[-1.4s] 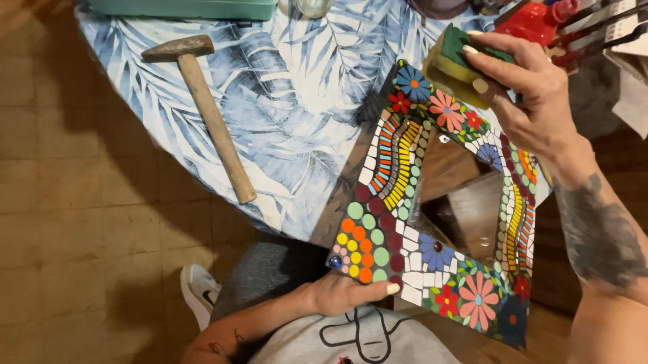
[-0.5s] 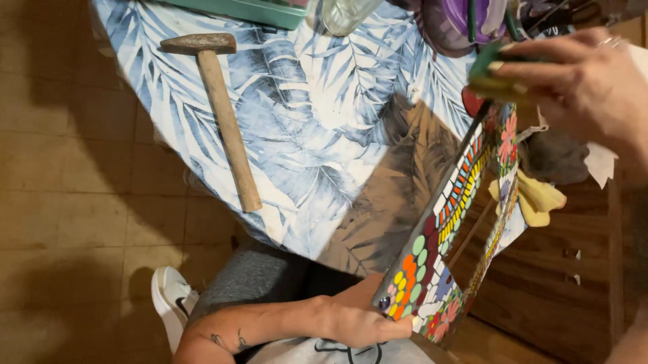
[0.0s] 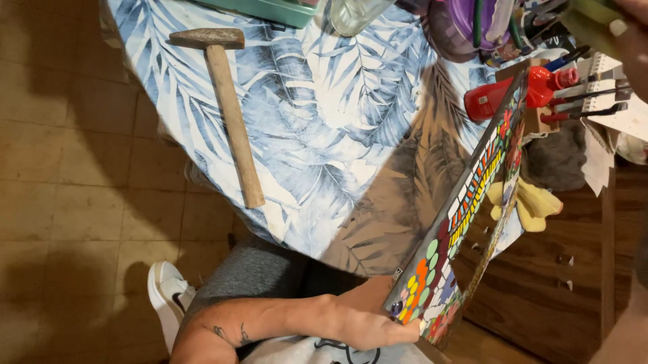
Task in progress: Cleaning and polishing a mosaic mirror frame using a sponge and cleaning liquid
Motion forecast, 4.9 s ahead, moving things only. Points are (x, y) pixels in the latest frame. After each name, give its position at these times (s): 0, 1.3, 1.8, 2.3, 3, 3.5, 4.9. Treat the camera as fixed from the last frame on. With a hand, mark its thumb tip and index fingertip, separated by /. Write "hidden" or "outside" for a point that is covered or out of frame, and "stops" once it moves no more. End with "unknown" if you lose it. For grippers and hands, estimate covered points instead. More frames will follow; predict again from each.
colorful mosaic-framed mirror: (472, 212) (516, 225) (508, 237) (507, 216) (489, 235) (508, 220) (462, 213)
green and yellow sponge: (597, 22) (460, 332) outside (486, 265) (553, 130) (496, 275) (397, 221)
left hand: (418, 316)/(427, 320) (453, 327)/(472, 308) (442, 328)/(418, 311) (442, 328)/(430, 313) (439, 338)/(422, 334) (443, 338)/(427, 327) (374, 268)/(383, 240)
right hand: (591, 16)/outside outside/(450, 333) outside (509, 300)/(490, 278) (560, 157)/(541, 121) (523, 316)/(486, 270) (400, 242)/(396, 221)

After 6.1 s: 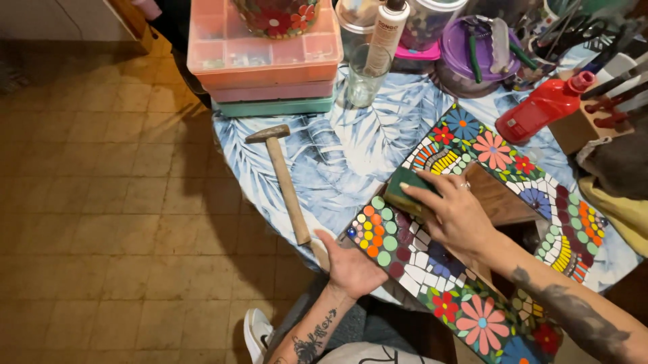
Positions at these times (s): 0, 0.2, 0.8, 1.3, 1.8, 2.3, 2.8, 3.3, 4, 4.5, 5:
colorful mosaic-framed mirror: (484, 222) (488, 227) (480, 231) (483, 231) (478, 235) (481, 235) (483, 226) stops
green and yellow sponge: (408, 192) (387, 221) (398, 231) (386, 226) (369, 211) (440, 180) (422, 190) (373, 199) (376, 221) (418, 264) (445, 190)
left hand: (320, 230)/(394, 217) (348, 221)/(386, 217) (365, 218)/(391, 209) (363, 216)/(389, 208) (368, 222)/(389, 212) (365, 217)/(400, 205) (362, 211)/(395, 202) (361, 212)/(383, 211) (357, 219)/(383, 212) (365, 216)/(397, 211) (360, 222)/(390, 209)
right hand: (417, 210)/(402, 193) (395, 243)/(383, 226) (404, 246)/(385, 234) (393, 242)/(373, 230) (384, 224)/(358, 210) (447, 201)/(426, 186) (428, 209)/(412, 196) (379, 214)/(362, 201) (389, 234)/(367, 227) (434, 274)/(409, 267) (459, 204)/(440, 192)

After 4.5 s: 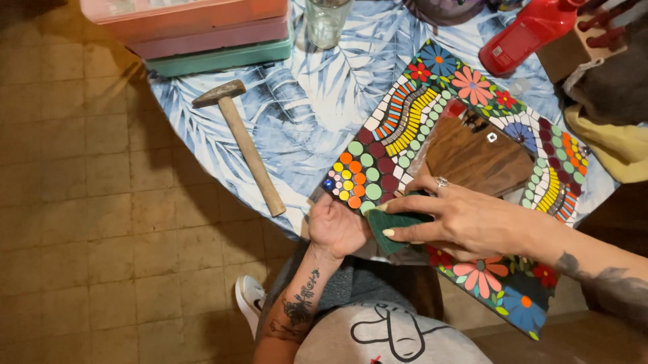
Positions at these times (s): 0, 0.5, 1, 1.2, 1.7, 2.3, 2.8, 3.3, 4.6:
colorful mosaic-framed mirror: (468, 174) (468, 175) (465, 168) (465, 174) (465, 170) (460, 165) (453, 162) (449, 162) (420, 155)
green and yellow sponge: (397, 229) (424, 140) (396, 200) (423, 143) (419, 166) (451, 71) (420, 118) (404, 123) (414, 106)
left hand: (336, 179)/(371, 171) (334, 184)/(365, 167) (334, 189)/(366, 172) (332, 193)/(361, 175) (333, 188)/(362, 173) (325, 190)/(355, 177) (320, 186)/(354, 176) (329, 201)/(346, 195) (321, 188)/(351, 172)
right hand: (414, 237)/(387, 232) (439, 153)/(418, 142) (422, 217)/(392, 200) (436, 167)/(415, 142) (418, 192)/(413, 163) (448, 96)/(438, 87) (416, 135)/(408, 126) (415, 139)/(400, 119) (429, 121)/(406, 109)

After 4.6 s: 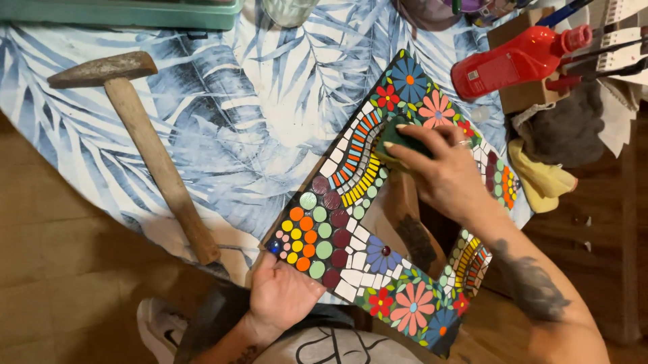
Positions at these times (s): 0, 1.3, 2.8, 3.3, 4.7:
colorful mosaic-framed mirror: (407, 207) (404, 209) (406, 206) (419, 211) (373, 195)
green and yellow sponge: (403, 142) (404, 141) (362, 152) (415, 98) (494, 228)
left hand: (278, 237)/(318, 217) (275, 247)/(308, 239) (277, 243)/(318, 220) (285, 245)/(310, 238) (188, 274)/(267, 227)
right hand: (416, 161)/(394, 144) (409, 157)/(394, 130) (383, 177)/(353, 153) (415, 120)/(405, 100) (505, 231)/(501, 209)

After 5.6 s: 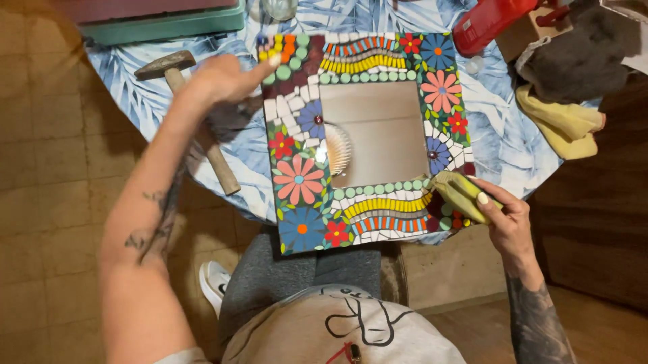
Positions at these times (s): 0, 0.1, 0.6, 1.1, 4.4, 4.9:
green and yellow sponge: (464, 195) (463, 195) (393, 153) (291, 124) (251, 96) (271, 219)
left hand: (269, 52)/(248, 91) (276, 61)/(216, 88) (346, 152)/(339, 120) (210, 148)/(205, 129) outside (250, 286)/(250, 260)
right hand: (477, 199)/(472, 180) (478, 199)/(471, 181) (403, 153)/(391, 131) (306, 140)/(288, 130) (258, 108)/(257, 105) (288, 224)/(267, 220)

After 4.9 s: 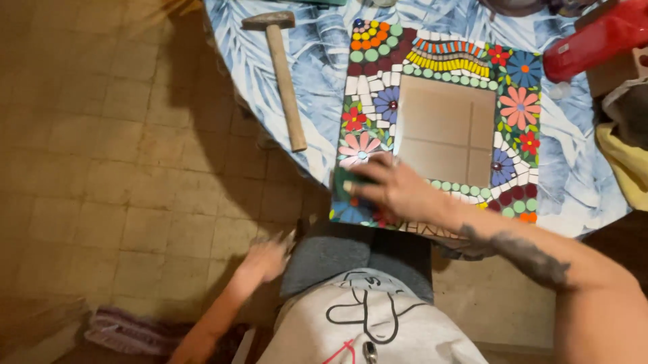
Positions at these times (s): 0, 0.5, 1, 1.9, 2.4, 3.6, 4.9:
green and yellow sponge: (350, 185) (344, 153) (345, 102) (517, 217) (423, 208) (576, 226) (601, 266)
red plastic bottle: (597, 42) (597, 42) (597, 42) (597, 42) (597, 42) hidden (517, 156)
left hand: (290, 254)/(294, 230) (337, 240)/(329, 243) (344, 239)/(352, 213) (311, 213)/(336, 205) (291, 133)/(282, 102) unknown
right hand: (364, 194)/(348, 184) (372, 172)/(337, 160) (350, 120)/(338, 108) (516, 231)/(513, 218) (425, 227)/(417, 214) (590, 237)/(595, 224) (624, 281)/(628, 272)

